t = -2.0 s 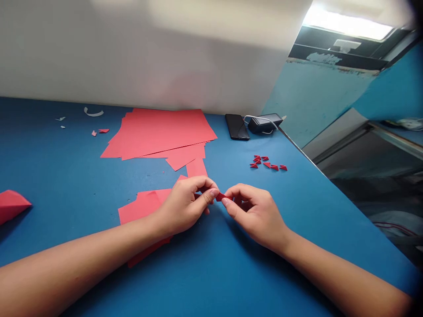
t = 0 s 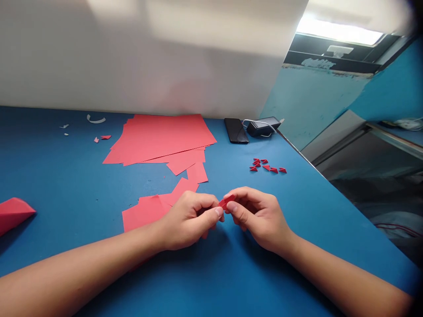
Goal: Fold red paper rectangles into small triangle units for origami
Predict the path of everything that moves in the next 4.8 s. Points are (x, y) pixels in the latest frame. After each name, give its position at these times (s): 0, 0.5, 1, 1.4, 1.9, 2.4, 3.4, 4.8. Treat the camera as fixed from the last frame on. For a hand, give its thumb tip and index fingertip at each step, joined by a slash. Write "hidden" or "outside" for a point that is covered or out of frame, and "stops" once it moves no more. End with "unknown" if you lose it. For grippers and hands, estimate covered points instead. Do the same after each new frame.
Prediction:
small folded red paper piece: (226, 203) (226, 199) (227, 199) (228, 200) (223, 211) (223, 214) (223, 217) (223, 218)
left hand: (222, 209)/(214, 229) (220, 207)/(220, 226) (221, 209)/(219, 230) (226, 207)/(223, 216) (223, 207)/(222, 217) (223, 207)/(222, 211) (222, 209)/(221, 217) (225, 206)/(220, 219)
right hand: (229, 205)/(224, 204) (229, 202)/(226, 211) (228, 203)/(227, 213) (230, 199)/(230, 211) (226, 211)/(225, 217) stops

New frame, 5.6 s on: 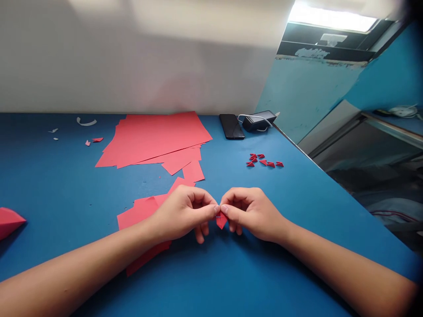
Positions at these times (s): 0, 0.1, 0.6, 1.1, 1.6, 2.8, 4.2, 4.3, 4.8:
small folded red paper piece: (221, 219) (222, 218) (222, 218) (222, 218) (222, 212) (219, 212) (217, 206) (218, 209) (214, 204)
left hand: (222, 207)/(216, 219) (222, 207)/(217, 217) (222, 206)/(217, 218) (221, 207)/(216, 218) (220, 201)/(216, 211) (218, 201)/(213, 212) (218, 197)/(216, 208) (219, 197)/(216, 207) (218, 194)/(215, 202)
right hand: (221, 208)/(223, 214) (221, 207)/(222, 213) (221, 207)/(223, 213) (220, 208)/(222, 214) (220, 201)/(223, 210) (220, 202)/(218, 207) stops

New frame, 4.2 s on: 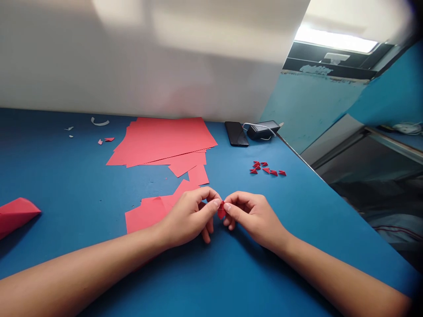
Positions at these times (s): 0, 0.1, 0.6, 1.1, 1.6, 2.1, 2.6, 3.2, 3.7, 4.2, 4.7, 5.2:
small folded red paper piece: (221, 210) (221, 212) (218, 207) (224, 199) (223, 199) (223, 205) (224, 204) (222, 199) (223, 200) (222, 201) (219, 211) (214, 212)
left hand: (222, 201)/(219, 211) (223, 201)/(220, 210) (223, 197)/(219, 205) (223, 199)/(222, 206) (224, 201)/(223, 205) (223, 201)/(218, 206) (225, 199)/(216, 206) (224, 195)/(223, 199) (222, 196)/(222, 201) (225, 198)/(221, 201) (214, 209)/(218, 210) (210, 205)/(212, 211)
right hand: (223, 205)/(224, 214) (223, 205)/(224, 213) (223, 205)/(222, 213) (225, 205)/(223, 204) (226, 200)/(224, 202) (225, 199)/(225, 204) (227, 197)/(227, 205) (224, 198)/(219, 202) (227, 198)/(221, 203) (225, 199)/(221, 204) (225, 209)/(224, 216) (220, 207)/(217, 210)

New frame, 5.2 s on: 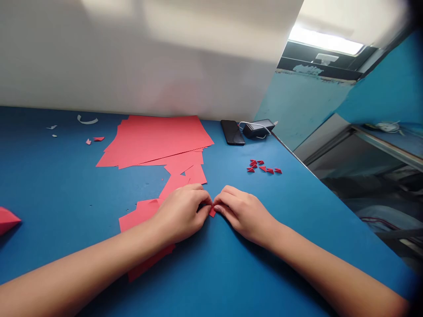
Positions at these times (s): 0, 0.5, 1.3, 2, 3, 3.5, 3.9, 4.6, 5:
small folded red paper piece: (213, 212) (214, 212) (213, 215) (215, 213) (215, 209) (221, 204) (219, 202) (224, 208) (225, 211)
left hand: (209, 206)/(211, 212) (210, 207)/(213, 211) (206, 208)/(209, 215) (208, 217)/(207, 222) (213, 204)/(213, 209) (217, 202)/(217, 209) (216, 201)/(217, 206) (219, 203)/(223, 204) (216, 207)/(225, 208)
right hand: (219, 207)/(216, 211) (221, 208)/(218, 211) (227, 214)/(221, 218) (223, 211)/(222, 215) (220, 209)/(218, 209) (224, 201)/(220, 203) (221, 206)/(218, 206) (224, 202)/(222, 212) (224, 202)/(224, 212)

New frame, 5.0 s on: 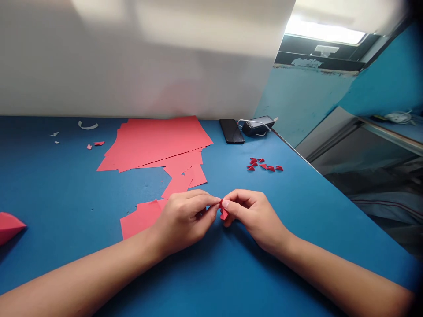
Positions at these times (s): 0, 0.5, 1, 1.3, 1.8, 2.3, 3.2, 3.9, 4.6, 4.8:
small folded red paper piece: (223, 210) (223, 214) (223, 217) (222, 215) (222, 214) (219, 214) (221, 210) (220, 210) (219, 202) (220, 204)
left hand: (215, 207)/(224, 208) (222, 208)/(219, 215) (223, 208)/(217, 217) (222, 205)/(217, 214) (221, 203)/(217, 214) (221, 204)/(216, 213) (221, 205)/(220, 210) (218, 212)/(216, 216) (220, 198)/(216, 206) (220, 200)/(219, 206)
right hand: (222, 202)/(223, 212) (224, 207)/(223, 218) (222, 210)/(224, 221) (221, 208)/(223, 219) (222, 206)/(223, 218) (222, 208)/(220, 215) (223, 202)/(222, 210) (224, 207)/(222, 215) (219, 201)/(220, 206) (220, 202)/(222, 209)

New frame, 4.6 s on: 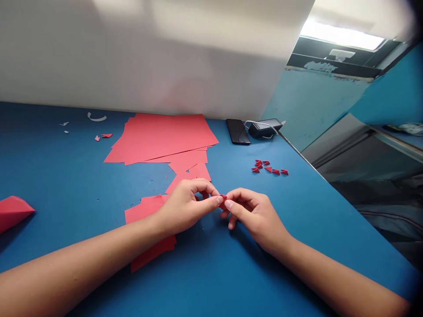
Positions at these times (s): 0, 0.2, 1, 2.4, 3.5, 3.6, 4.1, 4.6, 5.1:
small folded red paper piece: (223, 202) (224, 203) (223, 208) (223, 201) (220, 202) (221, 201) (215, 186) (200, 197) (205, 191)
left hand: (224, 198)/(220, 205) (225, 200)/(223, 205) (220, 204)/(221, 211) (220, 202)/(219, 208) (219, 201)/(219, 210) (219, 198)/(222, 198) (218, 188)/(211, 176) (206, 202)/(203, 189) (204, 197)/(203, 189)
right hand: (224, 201)/(224, 206) (225, 202)/(226, 209) (224, 207)/(226, 214) (230, 199)/(221, 205) (222, 202)/(222, 209) (222, 196)/(223, 206) (215, 178)/(212, 185) (205, 199)/(201, 202) (209, 192)/(209, 200)

